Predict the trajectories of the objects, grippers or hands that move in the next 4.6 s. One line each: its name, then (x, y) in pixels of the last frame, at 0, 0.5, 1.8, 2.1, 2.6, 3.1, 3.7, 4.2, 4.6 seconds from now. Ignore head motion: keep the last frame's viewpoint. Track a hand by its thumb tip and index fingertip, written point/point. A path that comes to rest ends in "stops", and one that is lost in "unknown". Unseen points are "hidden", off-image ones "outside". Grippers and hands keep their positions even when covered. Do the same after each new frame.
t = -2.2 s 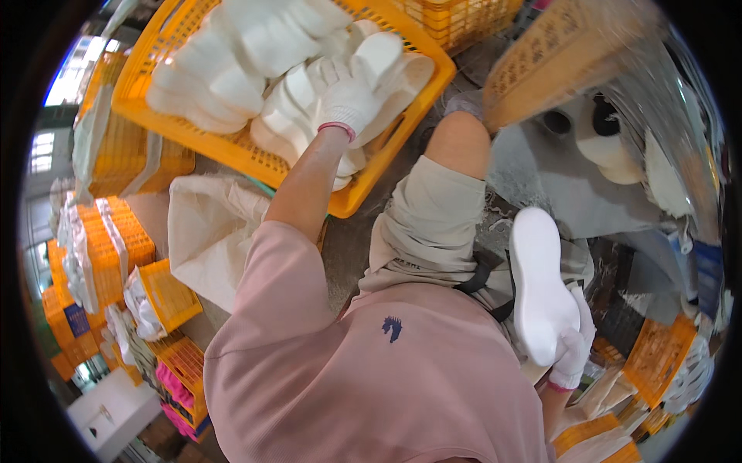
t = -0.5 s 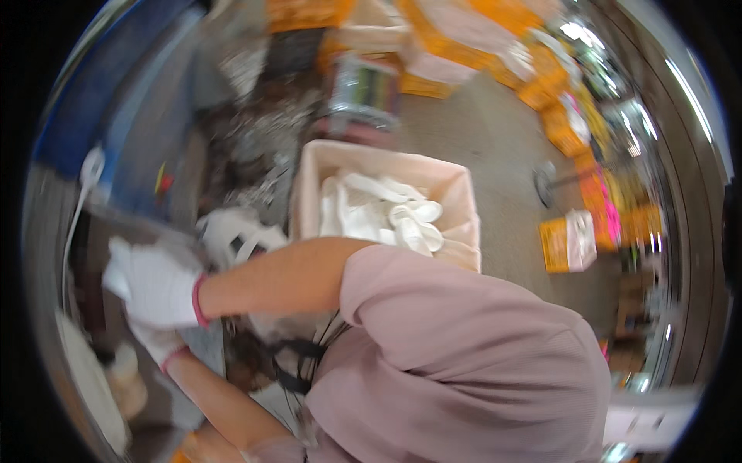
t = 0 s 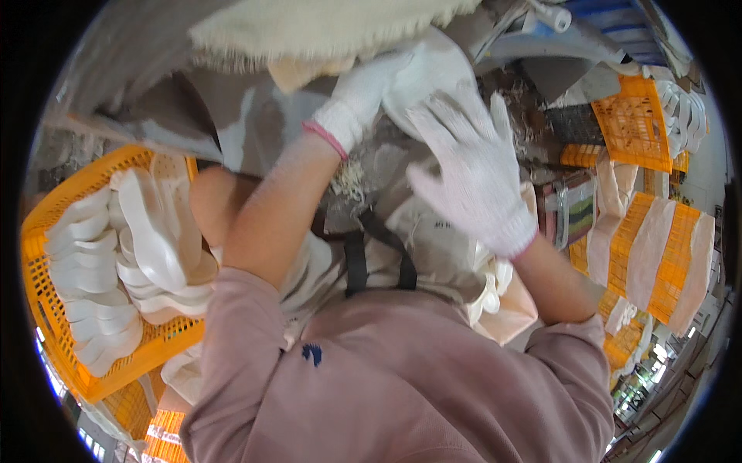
white shoe sole: (427, 79) (347, 115) (340, 90) (341, 115) (391, 141) hidden hidden hidden hidden
white shoe sole: (148, 229) (148, 229) (148, 229) (148, 229) (148, 229) (143, 232) (397, 167) (355, 83) (468, 76)
left hand: (403, 64)/(412, 69) (305, 67)/(335, 60) (293, 89)/(334, 76) (313, 66)/(347, 61) (314, 86)/(342, 72) (158, 213)/(124, 215) (365, 149)/(379, 133) (316, 99)/(309, 92) (428, 61)/(421, 53)
right hand: (423, 123)/(421, 82) (338, 137)/(340, 110) (302, 130)/(329, 92) (344, 174)/(347, 147) (439, 204)/(440, 177) (498, 207)/(500, 190) (453, 225)/(451, 194) (411, 41)/(412, 40) (465, 83)/(488, 51)

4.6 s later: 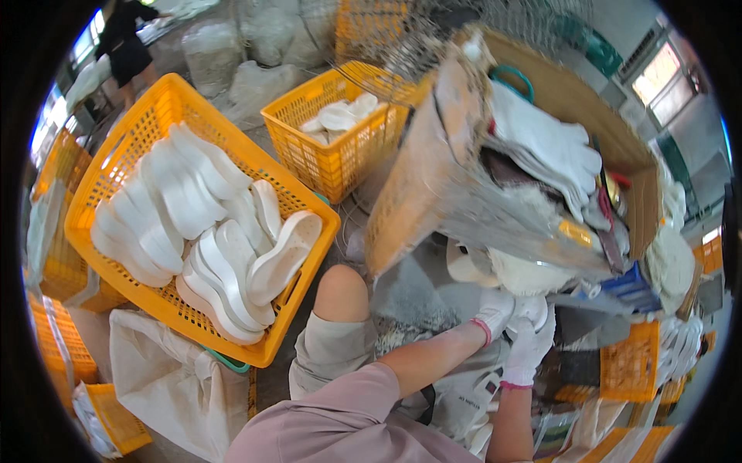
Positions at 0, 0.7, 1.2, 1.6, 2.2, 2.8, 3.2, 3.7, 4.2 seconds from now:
white shoe sole: (527, 313) (492, 304) (456, 305) (460, 295) (463, 342) (449, 322) (450, 343) (457, 310) (453, 322)
left hand: (508, 293)/(505, 285) (477, 300)/(480, 304) (452, 266)/(469, 272) (448, 276)/(460, 281) (452, 269)/(484, 292) (422, 245)/(467, 258) (438, 271)/(463, 290) (449, 263)/(467, 271) (432, 257)/(464, 271)
right hand: (525, 317)/(546, 300) (474, 350)/(475, 329) (447, 317)/(461, 301) (448, 309)/(458, 295) (451, 349)/(462, 311) (437, 322)/(444, 289) (438, 348)/(450, 320) (432, 339)/(460, 314) (435, 303)/(455, 294)

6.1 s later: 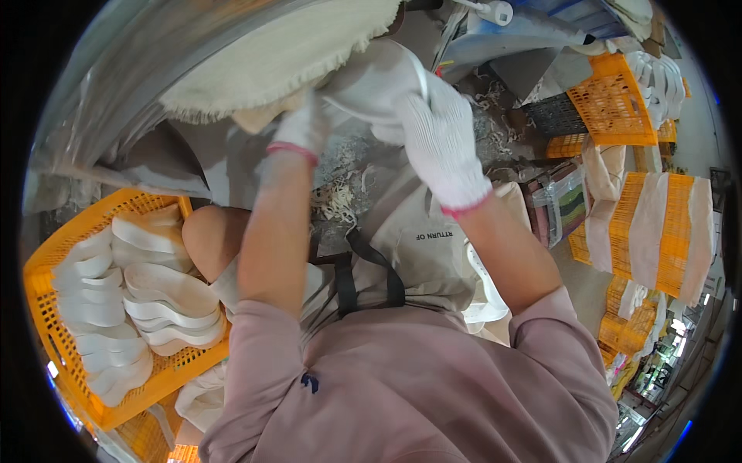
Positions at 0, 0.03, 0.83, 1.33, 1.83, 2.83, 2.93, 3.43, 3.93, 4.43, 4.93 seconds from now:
white shoe sole: (365, 87) (360, 85) (312, 87) (377, 89) (337, 146) (328, 124) (333, 142) (345, 151) (375, 161) hidden hidden
white shoe sole: (172, 289) (172, 289) (172, 289) (172, 289) (172, 289) (172, 289) (172, 289) (172, 289) (172, 289) (172, 289) (208, 296)
left hand: (338, 73)/(349, 72) (321, 83)/(327, 83) (314, 83)/(314, 89) (356, 90)/(372, 90) (279, 98)/(313, 90) (280, 102)/(303, 96) (288, 107)/(310, 101) (291, 102)/(320, 97) (290, 115)/(314, 101) (136, 291)/(125, 304) (166, 303)/(153, 289)
right hand: (393, 127)/(403, 104) (385, 116)/(398, 96) (378, 63)/(386, 61) (393, 151)/(366, 124) (320, 172)/(322, 143) (295, 174)/(305, 137) (293, 175)/(310, 138) (337, 207)/(338, 183) (411, 217)/(405, 196) (500, 241)/(506, 236) (211, 304)/(172, 299)

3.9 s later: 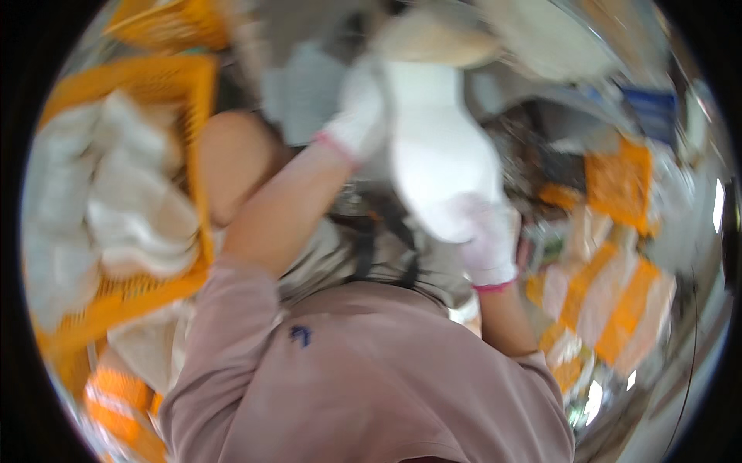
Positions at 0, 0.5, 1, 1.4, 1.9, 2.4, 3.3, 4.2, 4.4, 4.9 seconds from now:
white shoe sole: (144, 203) (144, 203) (189, 220) (219, 261) (472, 158) (404, 78) (436, 52) (338, 69) (348, 99) (375, 130)
white shoe sole: hidden hidden (155, 195) (167, 211) (183, 185) stops
white shoe sole: hidden hidden (137, 177) (146, 182) (160, 189) stops
white shoe sole: hidden hidden (122, 170) (130, 182) (142, 197) stops
left hand: (381, 61)/(407, 61) (106, 191)/(87, 204) (140, 215)/(130, 193) (152, 163)/(140, 142) (471, 121)/(473, 109) (370, 87)/(346, 71) (432, 71)/(445, 74) (380, 49)/(401, 64) (380, 47)/(393, 66) (359, 75)/(388, 87)
right hand: (461, 211)/(461, 189) (494, 257)/(499, 255) (214, 234)/(168, 215) (241, 272)/(219, 235) (493, 226)/(497, 200) (492, 57)/(487, 67) (479, 93)/(495, 70) (380, 94)/(385, 101) (360, 136)/(368, 69) (382, 198)/(404, 162)

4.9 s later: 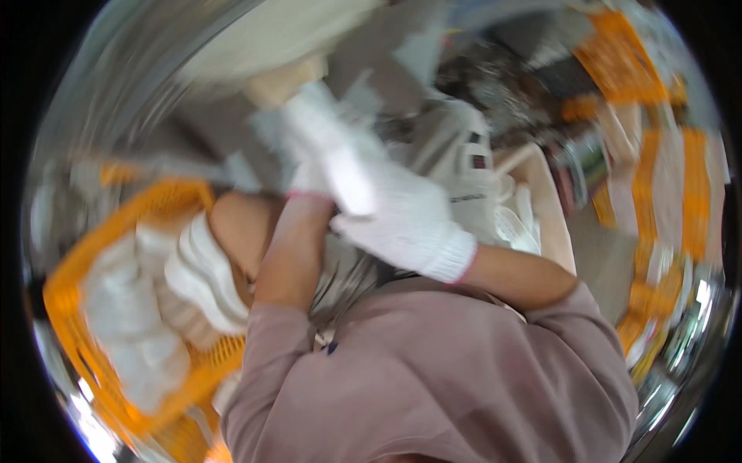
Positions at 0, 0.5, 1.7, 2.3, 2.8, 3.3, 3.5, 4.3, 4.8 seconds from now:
white shoe sole: (334, 150) (327, 125) (311, 118) (323, 99) (382, 129) hidden hidden hidden hidden
white shoe sole: (218, 269) (218, 269) (218, 269) (218, 269) (218, 269) (211, 255) (224, 272) (407, 149) (343, 78)
left hand: (293, 118)/(322, 112) (294, 98)/(319, 89) (286, 109)/(314, 99) (269, 85)/(302, 68) (313, 97)/(330, 89) (217, 243)/(195, 245) (210, 261)/(193, 246) (357, 128)/(363, 118) (298, 115)/(288, 104)
right hand: (340, 208)/(347, 169) (315, 177)/(320, 151) (291, 143)/(314, 125) (336, 155)/(341, 142) (451, 188)/(433, 167) (518, 188)/(516, 168) (468, 163)/(462, 142) (452, 205)/(448, 168) (373, 49)/(383, 42)

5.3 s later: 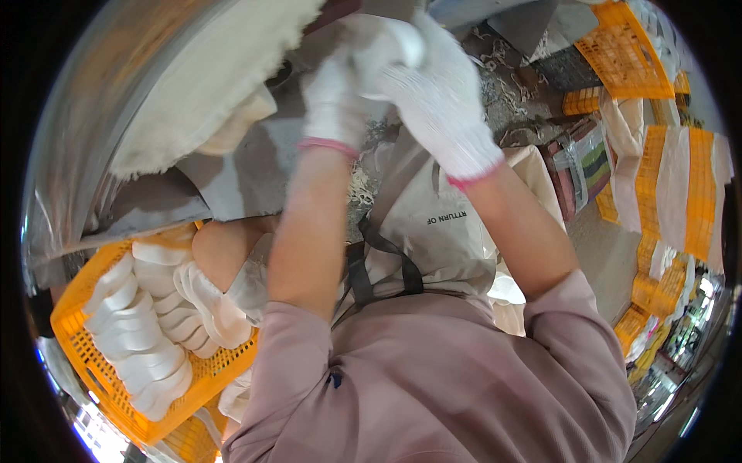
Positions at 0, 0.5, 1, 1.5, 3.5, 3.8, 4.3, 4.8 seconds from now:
white shoe sole: (383, 52) (380, 74) (306, 134) (337, 184) (391, 152) hidden hidden hidden
white shoe sole: (220, 303) (220, 303) (220, 303) (220, 303) (220, 303) (216, 304) (231, 339) (418, 153)
left hand: (337, 49)/(346, 52) (363, 69)/(365, 64) (238, 121)/(279, 93) (276, 100)/(298, 88) (295, 148)/(302, 139) (217, 287)/(205, 286) (234, 341)/(221, 315) (363, 110)/(371, 101)
right hand: (388, 64)/(426, 14) (382, 118)/(344, 85) (303, 167)/(300, 142) (299, 202)/(296, 154) (467, 204)/(458, 185) (522, 217)/(525, 203) (441, 196)/(438, 165) (452, 222)/(465, 176)

